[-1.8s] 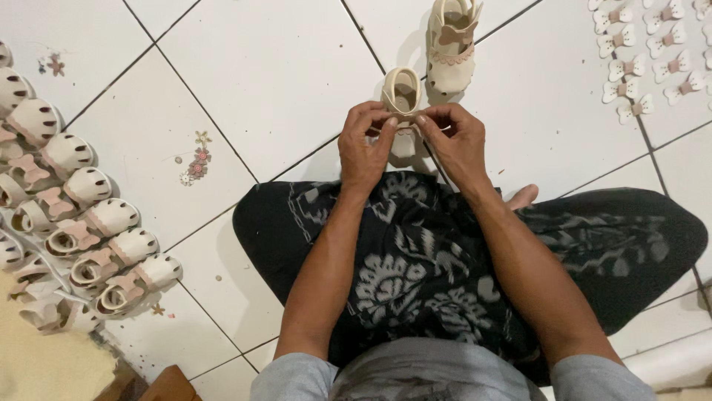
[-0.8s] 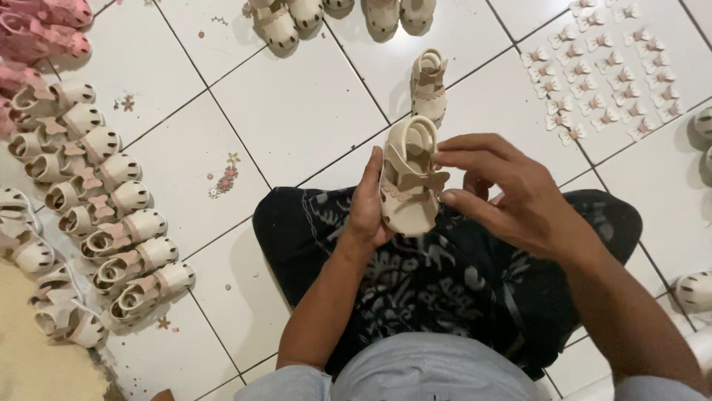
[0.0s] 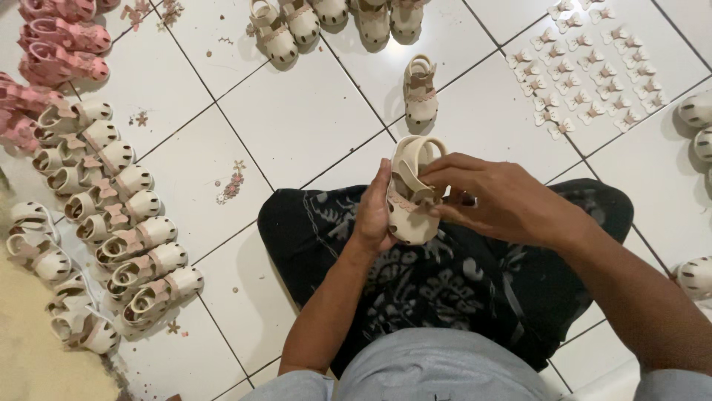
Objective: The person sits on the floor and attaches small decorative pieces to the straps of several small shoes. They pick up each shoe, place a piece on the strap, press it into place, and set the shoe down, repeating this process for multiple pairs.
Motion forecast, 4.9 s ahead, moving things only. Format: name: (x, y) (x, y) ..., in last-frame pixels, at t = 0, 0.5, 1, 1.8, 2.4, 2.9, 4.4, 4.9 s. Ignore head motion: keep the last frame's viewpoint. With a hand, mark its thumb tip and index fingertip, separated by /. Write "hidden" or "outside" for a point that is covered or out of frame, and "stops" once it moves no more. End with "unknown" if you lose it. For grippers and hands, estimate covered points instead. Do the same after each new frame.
cream toddler sandal: (415, 192) (399, 170) (366, 129) (370, 128) (384, 125) (373, 107) (15, 223) (29, 212)
cream toddler sandal: (419, 92) (419, 92) (419, 104) (429, 120) (411, 117) (410, 109) outside (10, 176)
small dusty-pink bow: (426, 197) (399, 166) (366, 127) (367, 125) hidden hidden hidden hidden
left hand: (382, 163)/(420, 163) (370, 148)/(406, 148) (390, 151)/(348, 131) (350, 147)/(347, 119) (366, 142)/(365, 111) (405, 117)/(409, 101) (16, 182)/outside (123, 159)/(120, 157)
right hand: (441, 211)/(428, 190) (446, 175)/(448, 148) (403, 133)/(443, 108) (448, 140)/(438, 105) (420, 142)/(409, 107) (400, 127)/(411, 95) (300, 193)/(288, 159) (284, 188)/(270, 157)

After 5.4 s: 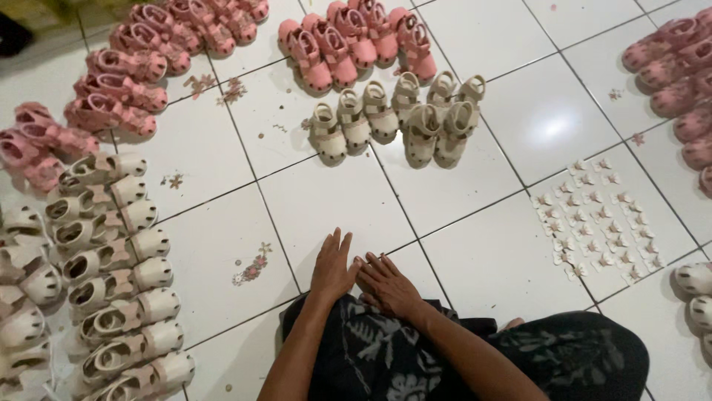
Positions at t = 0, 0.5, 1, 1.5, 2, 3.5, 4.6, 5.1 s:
cream toddler sandal: (455, 134) (449, 134) (448, 183) (465, 262) (470, 292) (494, 316) (493, 308) (466, 317)
left hand: (359, 261)/(348, 233) (375, 272)/(362, 226) (385, 246)/(368, 220) (465, 261)/(442, 225) (477, 277)/(449, 251) (494, 279)/(480, 259) (511, 315)/(480, 264) (432, 276)/(461, 271)
right hand: (362, 299)/(357, 266) (445, 151)/(455, 134) (462, 191)/(456, 191) (482, 286)/(502, 255) (482, 299)/(490, 290) (528, 342)/(533, 328) (497, 317)/(496, 307) (495, 333)/(494, 287)

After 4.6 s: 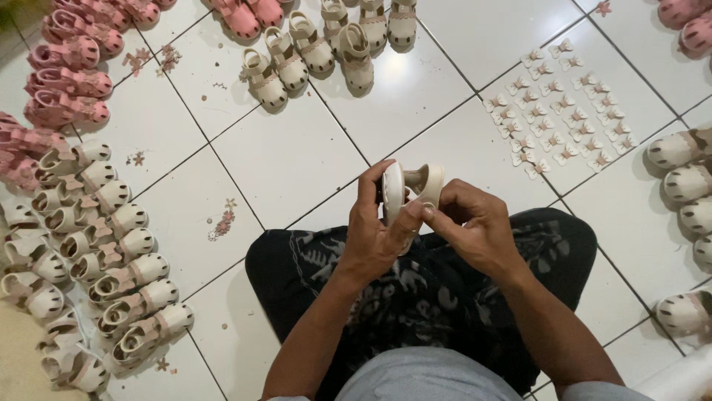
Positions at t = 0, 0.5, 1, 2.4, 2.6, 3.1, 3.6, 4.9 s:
cream toddler sandal: (408, 203) (395, 220) (371, 185) (381, 180) (382, 176) (380, 174) (381, 174) (387, 183)
small dusty-pink bow: (601, 160) (601, 160) (601, 160) (622, 147) (518, 148) (381, 186) (381, 182) (384, 179)
left hand: (413, 202)/(396, 164) (362, 189)/(397, 181) (344, 176)/(363, 170) (393, 209)/(369, 178) (392, 210)/(370, 177) (380, 190)/(382, 189) (376, 183)/(374, 182) (356, 184)/(367, 186)
right hand: (422, 213)/(422, 205) (418, 227)/(416, 185) (377, 214)/(393, 179) (601, 155)/(605, 157) (517, 167)/(523, 159) (393, 192)/(394, 190) (395, 183)/(397, 182) (393, 198)/(407, 192)

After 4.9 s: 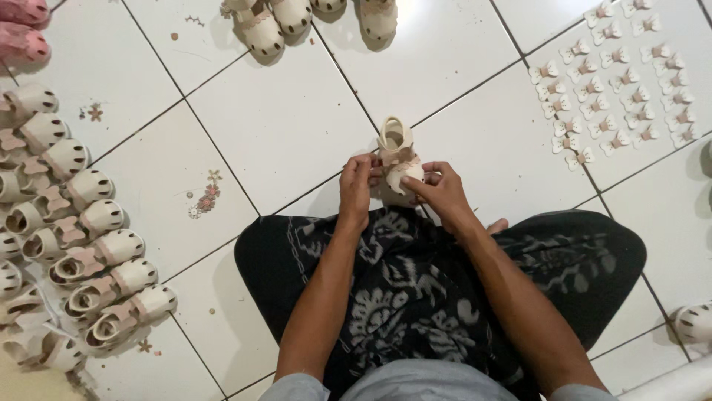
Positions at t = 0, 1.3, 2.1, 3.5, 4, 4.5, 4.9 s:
cream toddler sandal: (400, 159) (419, 235) (424, 223) (475, 75) stops
cream toddler sandal: (377, 20) (377, 20) (377, 20) (377, 20) (378, 78) (397, 216) (394, 204)
small dusty-pink bow: (399, 157) (433, 255) (427, 218) (478, 66) stops
left hand: (364, 158)/(375, 159) (389, 195)/(432, 199) (386, 191)/(425, 186) (394, 201)/(365, 148) (394, 180)/(373, 146) (382, 188)/(380, 167) (363, 165)/(391, 162)
right hand: (407, 179)/(421, 169) (445, 256)/(435, 236) (446, 243)/(459, 203) (367, 40)/outside (374, 113)/(385, 89) (398, 220)/(405, 204) (490, 197)/(497, 166)

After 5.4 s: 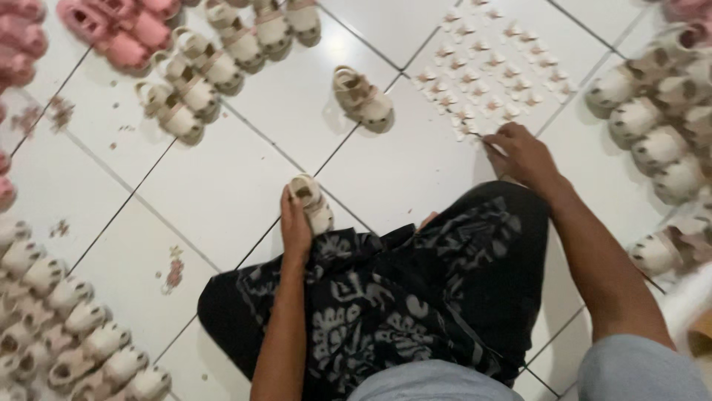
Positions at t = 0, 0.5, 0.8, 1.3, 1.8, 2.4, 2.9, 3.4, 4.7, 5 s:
cream toddler sandal: (311, 204) (311, 193) (309, 191) (307, 180) (301, 188) (301, 188) (301, 188) (303, 190) (311, 225) (322, 252)
small dusty-pink bow: (473, 136) (478, 138) (488, 146) (501, 149) (319, 203) (321, 205) (314, 195) (313, 197) (315, 218) (341, 253)
left hand: (297, 199)/(289, 186) (333, 218)/(302, 194) (336, 207)/(292, 193) (327, 185)/(287, 172) (319, 207)/(316, 199) (320, 204)/(318, 200) (312, 197)/(312, 197) (309, 198)/(307, 200) (289, 208)/(325, 196) (291, 226)/(329, 215)
right hand: (484, 151)/(481, 136) (481, 145)/(485, 137) (488, 151)/(499, 145) (509, 151)/(519, 142) (334, 197)/(335, 181) (337, 198)/(334, 180) (329, 191)/(331, 189) (328, 191)/(333, 188) (336, 235)/(342, 213) (348, 270)/(332, 241)

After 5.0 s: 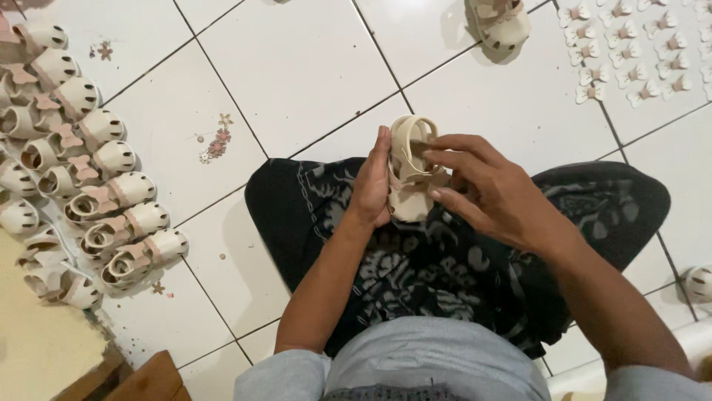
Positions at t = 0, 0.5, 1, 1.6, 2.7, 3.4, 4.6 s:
cream toddler sandal: (501, 22) (501, 22) (501, 22) (501, 22) (468, 95) (467, 127) outside
cream toddler sandal: (413, 169) (420, 183) (423, 180) (418, 165) (394, 110) (387, 131) (669, 249)
small dusty-pink bow: (504, 8) (504, 8) (504, 8) (504, 8) (480, 98) hidden hidden
small dusty-pink bow: (428, 178) (431, 194) (433, 192) (422, 159) (394, 108) hidden hidden
left hand: (378, 132)/(420, 135) (394, 138)/(433, 148) (398, 146)/(432, 148) (392, 138)/(431, 140) (381, 138)/(376, 99) (371, 139)/(384, 106) (363, 148)/(354, 99)
right hand: (440, 196)/(434, 160) (451, 205)/(441, 183) (441, 191)/(435, 178) (455, 192)/(458, 155) (481, 126)/(479, 82) (435, 147)/(419, 124) outside

